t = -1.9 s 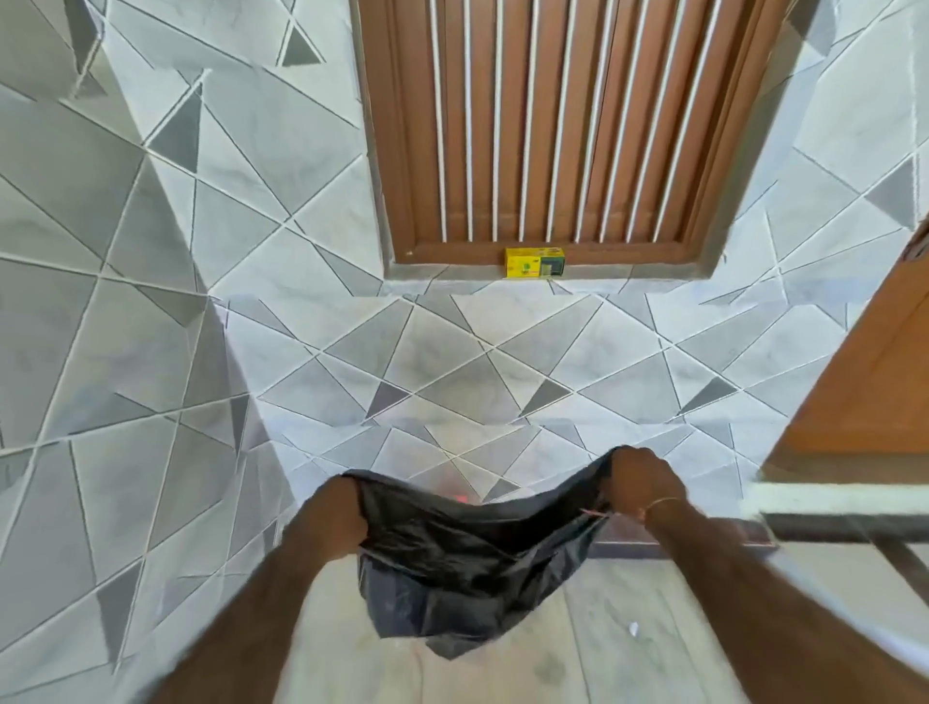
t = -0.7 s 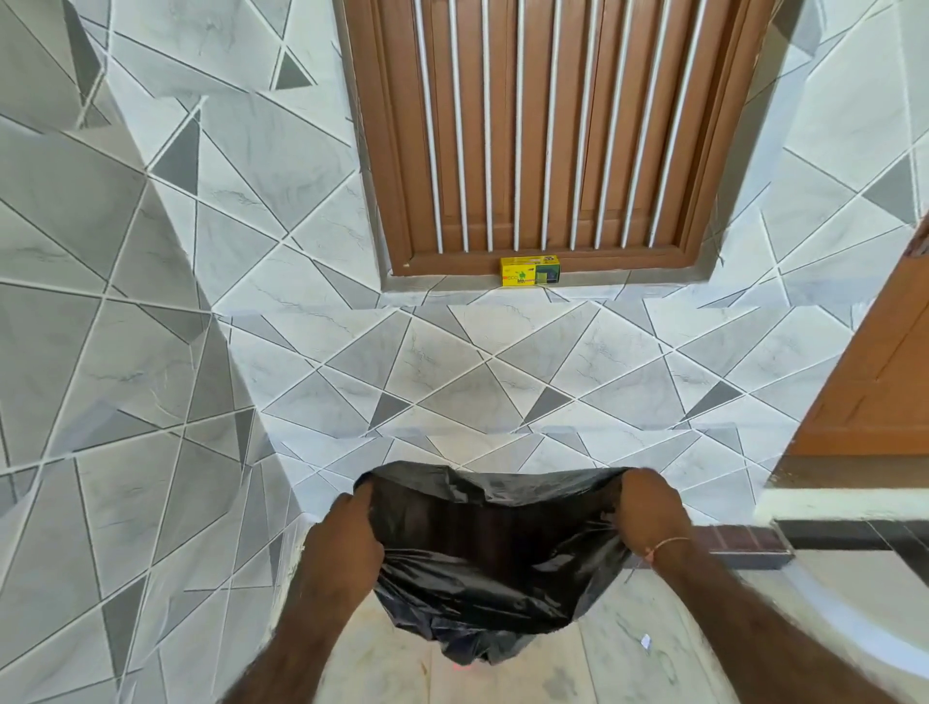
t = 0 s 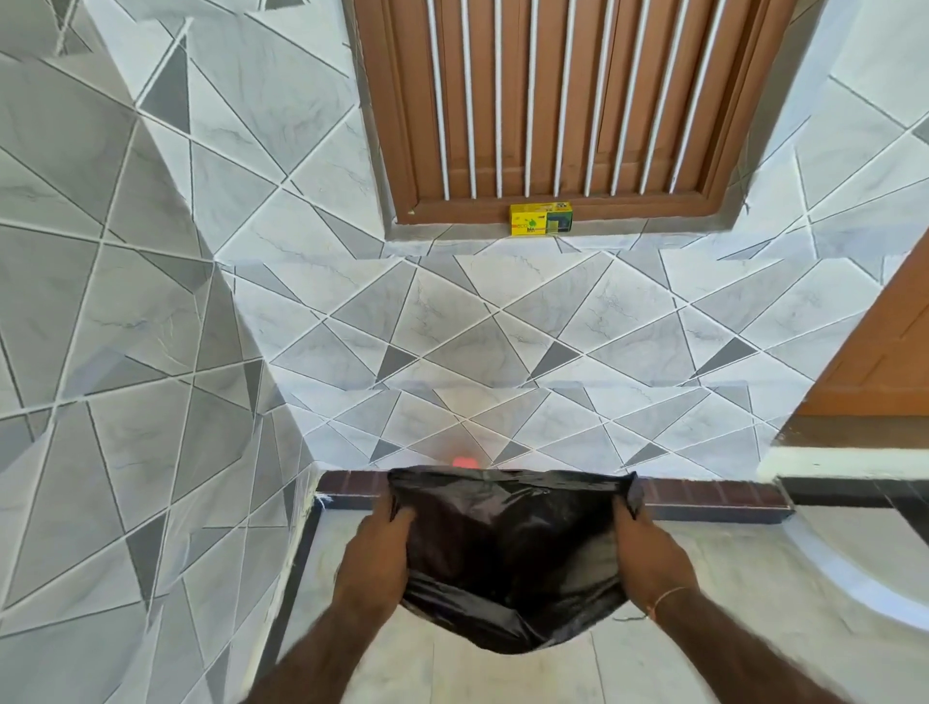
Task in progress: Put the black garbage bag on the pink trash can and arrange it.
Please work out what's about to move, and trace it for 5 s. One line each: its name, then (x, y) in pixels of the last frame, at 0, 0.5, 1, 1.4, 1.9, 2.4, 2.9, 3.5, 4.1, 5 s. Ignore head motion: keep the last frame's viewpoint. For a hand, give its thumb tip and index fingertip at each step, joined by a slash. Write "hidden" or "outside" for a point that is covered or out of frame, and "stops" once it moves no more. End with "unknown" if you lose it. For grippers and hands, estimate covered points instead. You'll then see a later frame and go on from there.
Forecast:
black garbage bag: (508, 554) (562, 281) (548, 591) (548, 567) (478, 462) (419, 423) (392, 445) (399, 477) (449, 415) (450, 465)
left hand: (419, 527)/(419, 511) (394, 322)/(386, 262) (421, 555)/(410, 541) (417, 519)/(395, 517) (370, 449)/(364, 417) (314, 448)/(314, 421) (321, 425)/(312, 441) (326, 467)/(326, 458) (394, 405)/(401, 392) (412, 464)/(422, 452)
right hand: (627, 536)/(611, 496) (719, 290)/(718, 264) (641, 522)/(629, 497) (638, 495)/(626, 459) (579, 418)/(586, 380) (512, 437)/(522, 396) (476, 413)/(488, 416) (493, 449)/(497, 439) (510, 424)/(520, 395) (493, 469)/(499, 453)

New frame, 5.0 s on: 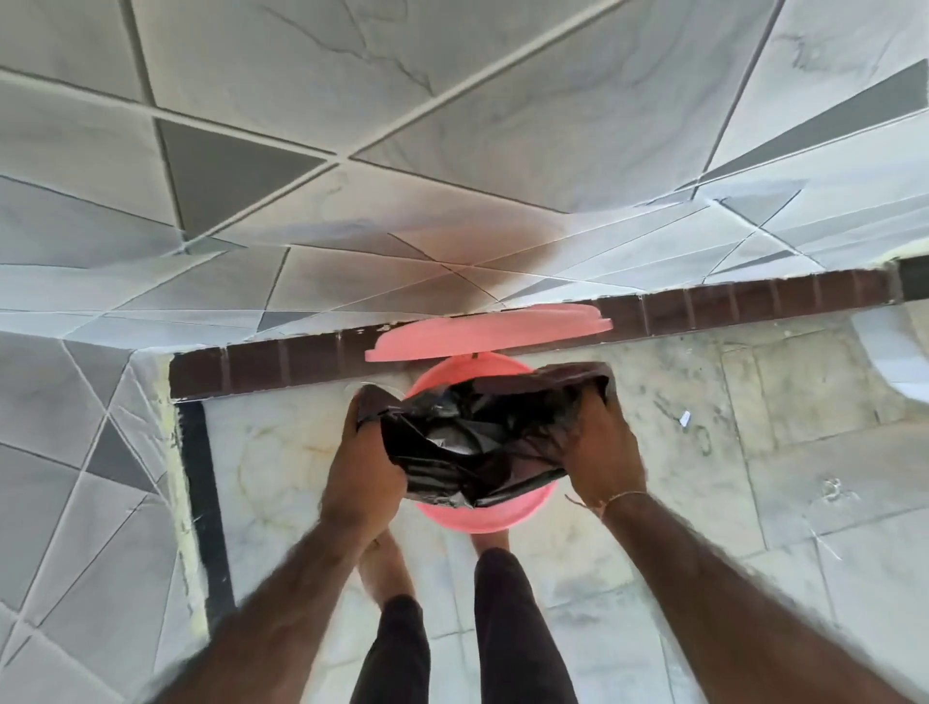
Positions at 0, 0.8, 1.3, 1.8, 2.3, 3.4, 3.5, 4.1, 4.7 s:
black garbage bag: (482, 438) (479, 481) (483, 436) stops
left hand: (391, 458)/(408, 422) (387, 527)/(381, 516) (391, 424)/(391, 412) (417, 388)/(413, 398) (437, 352)/(435, 378) (385, 424)/(383, 453) (380, 435)/(383, 450) (406, 429)/(407, 444) (438, 492)/(442, 483)
right hand: (575, 425)/(578, 378) (583, 506)/(598, 461) (572, 396)/(588, 347) (546, 376)/(550, 369) (529, 359)/(538, 346) (561, 447)/(567, 445) (570, 447)/(569, 446) (555, 421)/(547, 413) (504, 422)/(500, 421)

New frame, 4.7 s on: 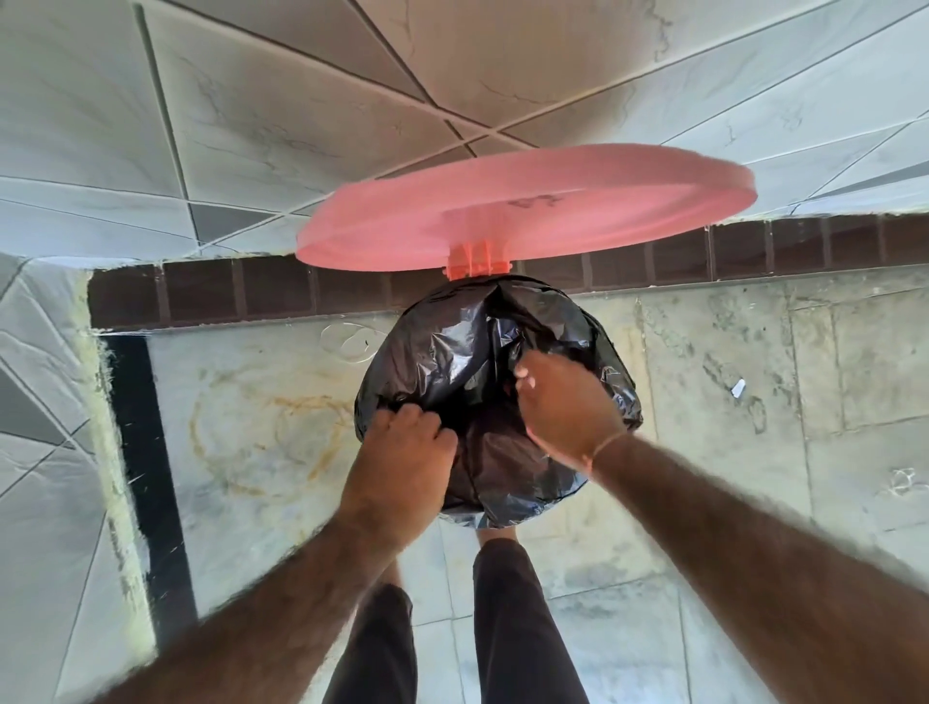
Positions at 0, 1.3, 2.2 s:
left hand: (429, 470)/(435, 457) (349, 437)/(366, 433) (341, 366)/(346, 365)
right hand: (526, 378)/(520, 376) (644, 410)/(589, 426) (668, 334)/(656, 348)

